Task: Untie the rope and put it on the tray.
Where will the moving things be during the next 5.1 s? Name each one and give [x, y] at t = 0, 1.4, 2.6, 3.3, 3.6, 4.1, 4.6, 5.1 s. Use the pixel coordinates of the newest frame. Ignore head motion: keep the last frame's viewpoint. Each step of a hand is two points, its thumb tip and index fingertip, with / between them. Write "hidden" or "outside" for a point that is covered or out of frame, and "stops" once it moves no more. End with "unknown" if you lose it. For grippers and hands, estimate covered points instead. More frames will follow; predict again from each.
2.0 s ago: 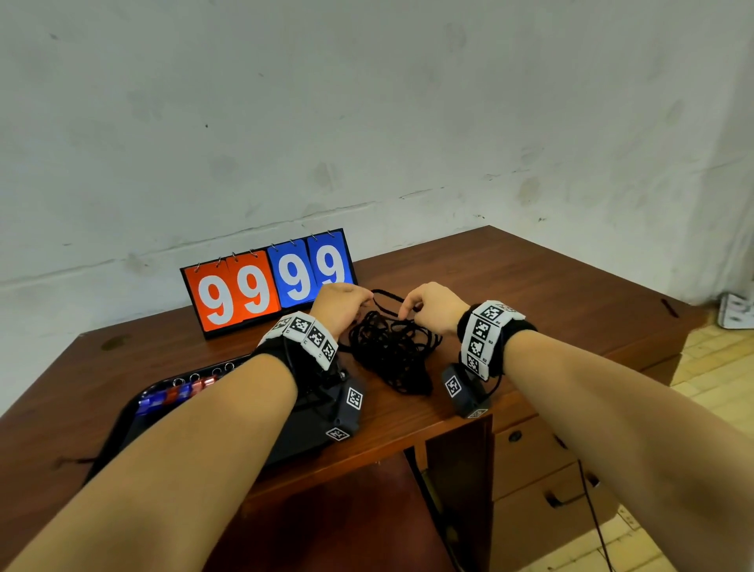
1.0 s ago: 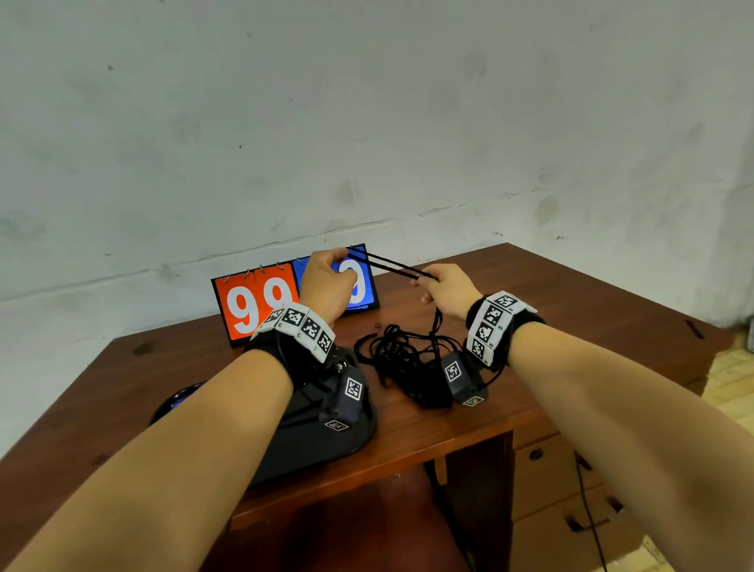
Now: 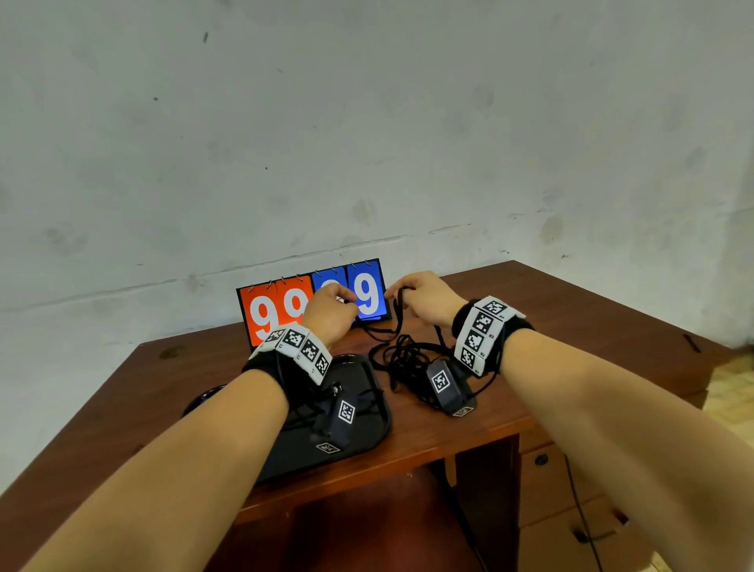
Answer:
black rope: [389, 318] [220, 360] [263, 403] [274, 422] [273, 429] stops
left hand: [354, 308]/[358, 301] [171, 372]/[187, 381] [148, 429]/[143, 436] [151, 431]/[155, 437] [152, 440]/[155, 442] [144, 445]/[146, 448] [151, 444]/[148, 437] [152, 458]/[154, 456]
right hand: [409, 291]/[389, 297] [259, 348]/[256, 351] [359, 373]/[359, 375] [377, 381]/[374, 380] [379, 387]/[378, 391] [379, 391]/[378, 396] [376, 389]/[374, 383] [383, 390]/[378, 395]

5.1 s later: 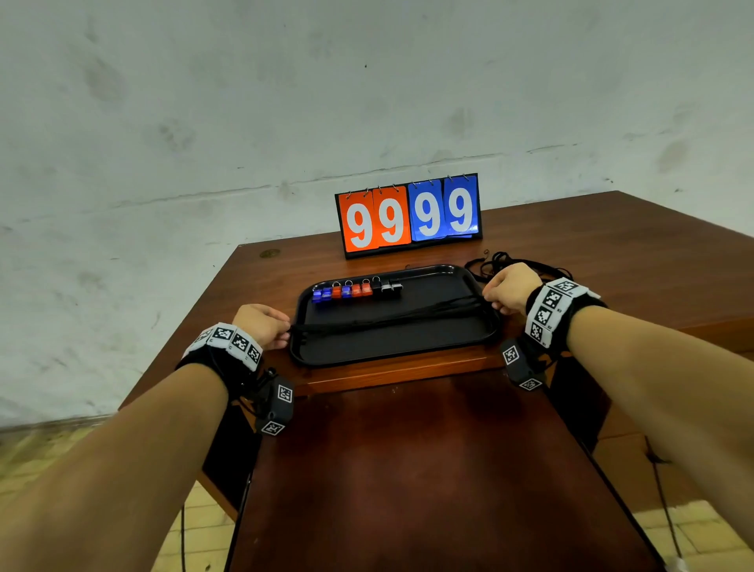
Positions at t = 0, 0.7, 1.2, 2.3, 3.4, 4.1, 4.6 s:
black rope: hidden hidden hidden [511, 253] [517, 210] [466, 209] [427, 206]
left hand: [284, 328]/[287, 326] [313, 297]/[315, 294] [455, 257]/[459, 255] [480, 261]/[476, 265] [518, 201]/[513, 201] [411, 194]/[417, 197] [343, 200]/[347, 200]
right hand: [490, 296]/[486, 299] [512, 279]/[510, 280] [555, 264]/[547, 258] [518, 252]/[512, 248] [512, 217]/[511, 228] [511, 219]/[505, 227] [511, 206]/[503, 210]

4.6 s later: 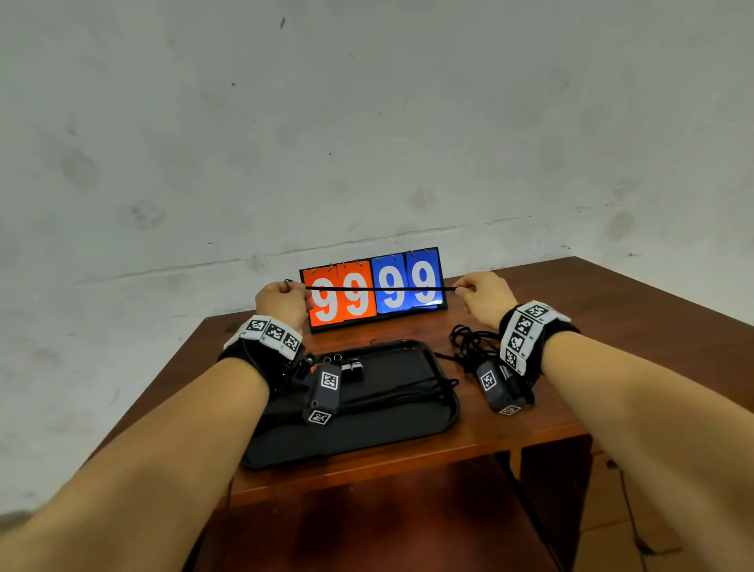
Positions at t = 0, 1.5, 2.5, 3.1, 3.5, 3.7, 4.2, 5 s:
black rope: [379, 289] [340, 407] [341, 408] hidden hidden hidden hidden hidden
tangled bundle of black ropes: [477, 351] [477, 351] [477, 351] [477, 351] [477, 351] [477, 351] [477, 351] [496, 366]
left hand: [296, 285]/[300, 285] [232, 412]/[227, 417] [234, 411]/[220, 407] [343, 359]/[343, 367] [425, 346]/[428, 354] [439, 344]/[442, 350] [442, 348]/[446, 351] [475, 347]/[473, 332]
right hand: [461, 287]/[455, 290] [442, 385]/[440, 390] [437, 385]/[439, 380] [493, 346]/[487, 340] [519, 344]/[507, 337] [493, 361]/[474, 350] [468, 382]/[464, 375] [493, 336]/[480, 330]

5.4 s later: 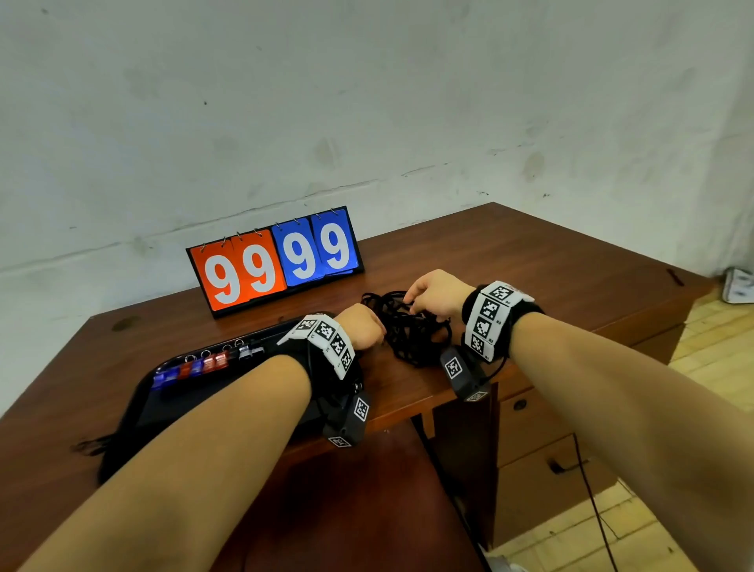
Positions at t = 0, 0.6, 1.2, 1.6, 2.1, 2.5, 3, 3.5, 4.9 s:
black rope: [398, 316] [392, 304] [365, 255] [343, 250] [310, 258] [282, 263] [216, 317] [204, 375] [235, 403]
tangled bundle of black ropes: [412, 330] [396, 325] stops
left hand: [376, 336]/[386, 335] [366, 294]/[376, 294] [344, 246]/[359, 240] [275, 251]/[290, 240] [201, 269]/[211, 256] [144, 291]/[155, 277] [63, 363]/[73, 349] [42, 428]/[42, 424] [92, 452]/[92, 452]
right hand: [415, 310]/[404, 306] [418, 314]/[406, 314] [359, 266]/[361, 273] [385, 260]/[382, 270] [397, 259]/[394, 268] [390, 250]/[384, 263] [335, 290]/[337, 290] [330, 332]/[331, 343] [351, 359]/[355, 362]

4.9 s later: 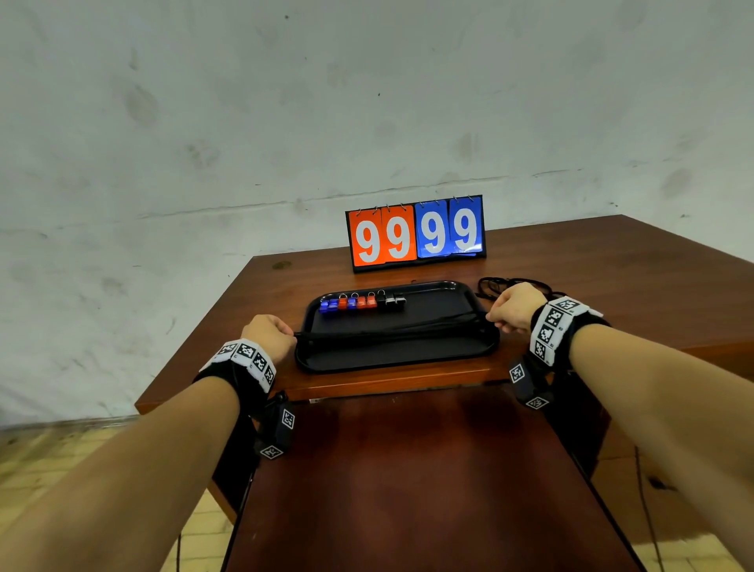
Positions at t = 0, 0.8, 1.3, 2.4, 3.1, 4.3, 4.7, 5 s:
black rope: hidden hidden hidden [527, 284] [535, 268] [541, 266] [534, 281] [516, 275]
tangled bundle of black ropes: [507, 290] [507, 290] [507, 290] [507, 290] [546, 306] [518, 302] stops
left hand: [291, 339]/[291, 339] [337, 305]/[341, 306] [474, 286]/[474, 291] [513, 286]/[524, 287] [528, 264]/[527, 261] [534, 257]/[536, 256] [508, 253]/[515, 256] [511, 245]/[512, 244]
right hand: [489, 317]/[493, 321] [516, 293]/[514, 296] [587, 284]/[579, 285] [541, 301]/[538, 300] [546, 267]/[546, 269] [545, 251]/[539, 250] [559, 244]/[554, 245] [546, 263]/[539, 257]

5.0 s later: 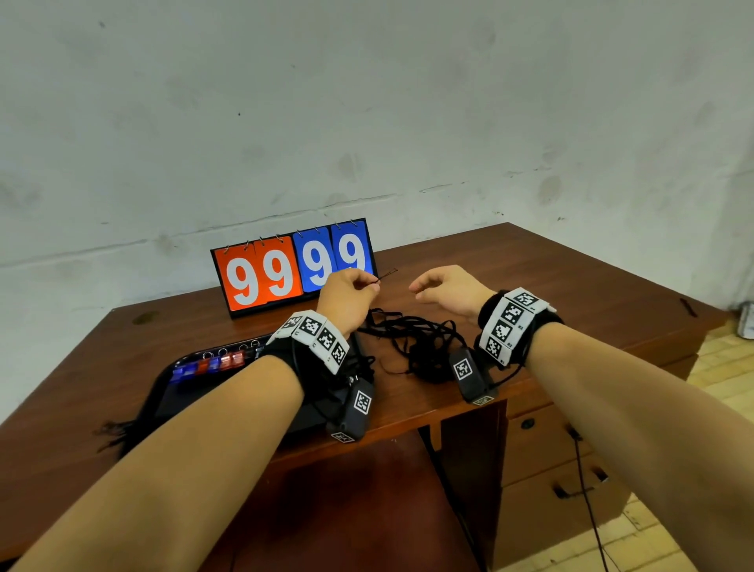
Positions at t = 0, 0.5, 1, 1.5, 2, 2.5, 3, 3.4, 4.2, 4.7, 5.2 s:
black rope: [386, 315] [363, 300] [290, 271] [198, 313] [221, 368] [242, 401] [248, 401] [246, 402] hidden hidden hidden
left hand: [377, 283]/[378, 280] [347, 271]/[347, 269] [233, 264]/[235, 267] [91, 335]/[82, 337] [92, 399]/[89, 403] [116, 420]/[111, 423] [124, 426]/[119, 428] [120, 417]/[110, 408] [332, 332]/[338, 330] [370, 343]/[377, 343] [403, 370]/[412, 366]
right hand: [417, 297]/[411, 291] [346, 291]/[341, 281] [330, 266]/[326, 273] [298, 282]/[297, 291] [337, 340]/[331, 344] [355, 366]/[354, 369] [358, 366]/[354, 367] [352, 361]/[350, 362] [417, 324]/[408, 315] [405, 374]/[386, 366] [435, 350]/[419, 346]

